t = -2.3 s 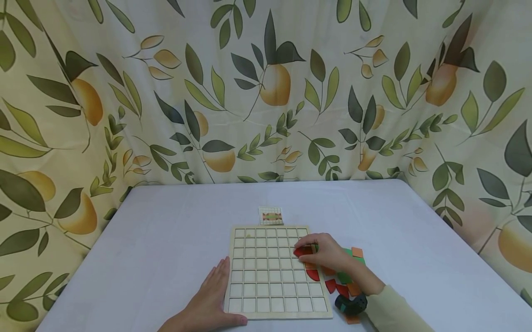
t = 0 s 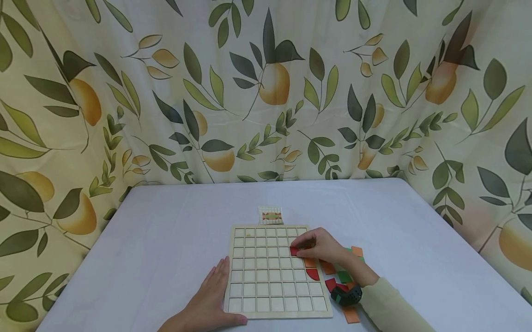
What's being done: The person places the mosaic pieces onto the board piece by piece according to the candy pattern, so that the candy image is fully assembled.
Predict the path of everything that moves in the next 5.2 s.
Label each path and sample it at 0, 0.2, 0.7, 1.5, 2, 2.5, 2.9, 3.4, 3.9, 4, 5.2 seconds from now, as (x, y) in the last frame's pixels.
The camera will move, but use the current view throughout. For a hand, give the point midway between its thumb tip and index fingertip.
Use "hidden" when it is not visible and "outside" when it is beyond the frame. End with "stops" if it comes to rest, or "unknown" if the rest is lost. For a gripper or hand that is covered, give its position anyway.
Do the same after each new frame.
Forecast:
green square mosaic piece: hidden hidden (319, 246) (320, 247) (320, 247) (320, 247) (317, 247) (311, 252) (303, 259) (302, 260) (297, 262)
right hand: (302, 249) (303, 250) (310, 248) (327, 245) (328, 245) (328, 246) (325, 245) (318, 251) (311, 258) (310, 258) (305, 262)

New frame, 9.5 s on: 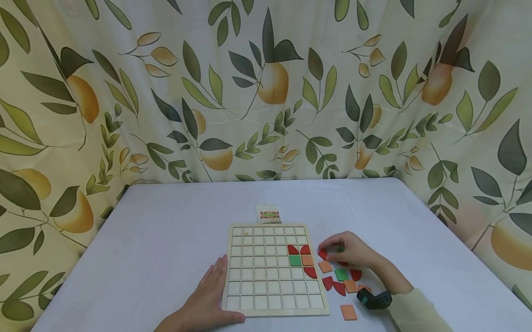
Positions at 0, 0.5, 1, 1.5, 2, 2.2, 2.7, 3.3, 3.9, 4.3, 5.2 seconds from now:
red quarter-circle mosaic piece: (322, 255) (324, 255) (324, 256) (321, 255) (312, 260) (308, 265) (304, 271) (300, 273) stops
right hand: (330, 252) (331, 253) (330, 254) (327, 253) (318, 259) (315, 265) (310, 270) (307, 270) stops

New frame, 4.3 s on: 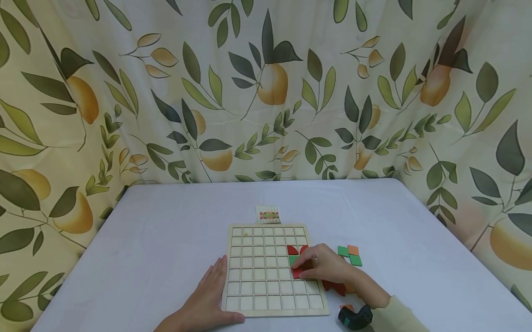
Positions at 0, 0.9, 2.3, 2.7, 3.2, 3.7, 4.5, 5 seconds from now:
orange square mosaic piece: (324, 269) (324, 269) (324, 269) (324, 268) (324, 267) (314, 259) (301, 253) (291, 251)
right hand: (303, 272) (304, 270) (331, 258) (329, 265) (329, 266) (320, 258) (305, 252) (296, 249)

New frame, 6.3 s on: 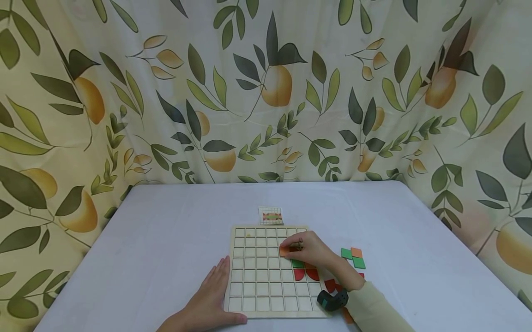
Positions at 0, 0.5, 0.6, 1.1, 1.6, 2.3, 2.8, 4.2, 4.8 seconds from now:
green square mosaic piece: (346, 254) (346, 254) (346, 254) (346, 254) (346, 254) (346, 254) (346, 254) (345, 252) (330, 249)

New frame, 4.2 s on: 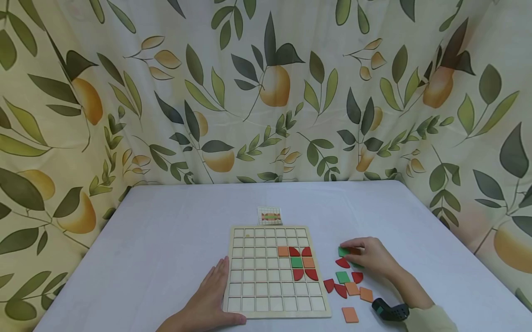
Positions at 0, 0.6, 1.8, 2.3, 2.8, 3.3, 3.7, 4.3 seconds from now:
green square mosaic piece: (343, 252) (328, 249) (302, 250) (293, 253) (286, 259) (285, 261) stops
right hand: (350, 251) (335, 248) (308, 250) (299, 252) (293, 257) (292, 259) stops

